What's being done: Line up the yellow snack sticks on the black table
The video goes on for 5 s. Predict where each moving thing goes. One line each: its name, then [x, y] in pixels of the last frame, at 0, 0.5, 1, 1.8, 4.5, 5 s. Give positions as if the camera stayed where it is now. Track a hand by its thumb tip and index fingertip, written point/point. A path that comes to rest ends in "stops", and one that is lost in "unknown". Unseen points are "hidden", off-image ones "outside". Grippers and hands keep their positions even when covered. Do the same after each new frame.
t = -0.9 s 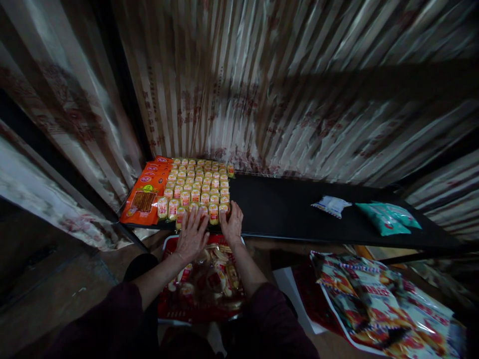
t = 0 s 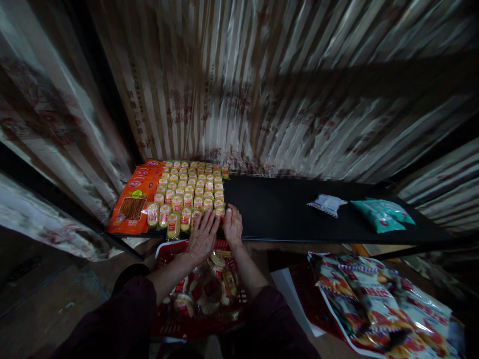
yellow snack packet with red label: hidden hidden hidden hidden [217, 263] [216, 277]
right hand: [230, 210]/[226, 205] [228, 202]/[221, 200] [230, 193]/[225, 191] [239, 198]/[233, 194] [220, 278]/[217, 275] [224, 277]/[228, 265]

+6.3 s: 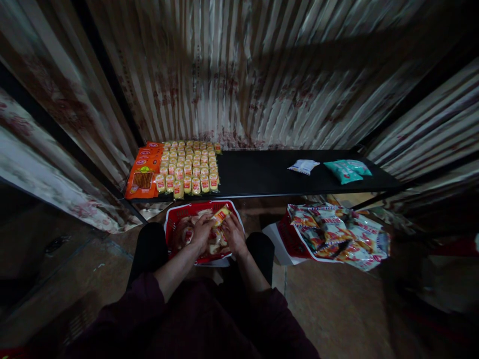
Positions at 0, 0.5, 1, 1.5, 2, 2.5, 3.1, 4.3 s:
yellow snack packet with red label: [221, 215] [216, 218] [220, 218] [223, 217] [219, 215] [217, 216] [222, 216] [235, 195]
left hand: [216, 221]/[214, 216] [213, 213]/[210, 209] [217, 213]/[216, 211] [217, 222]/[218, 220] [220, 221]/[219, 219] [219, 221]/[217, 219] [223, 217]/[220, 216] [231, 203]/[233, 199]
right hand: [227, 217]/[225, 213] [222, 225]/[223, 226] unknown

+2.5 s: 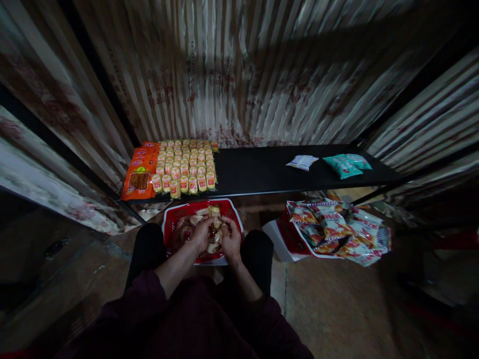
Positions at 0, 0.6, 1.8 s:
yellow snack packet with red label: [215, 214] [220, 214] [233, 193]
left hand: [216, 219]/[215, 218] [221, 215]/[218, 214] [228, 200]/[230, 197]
right hand: [223, 224]/[221, 219] [223, 224]/[223, 218] [232, 199]/[233, 197]

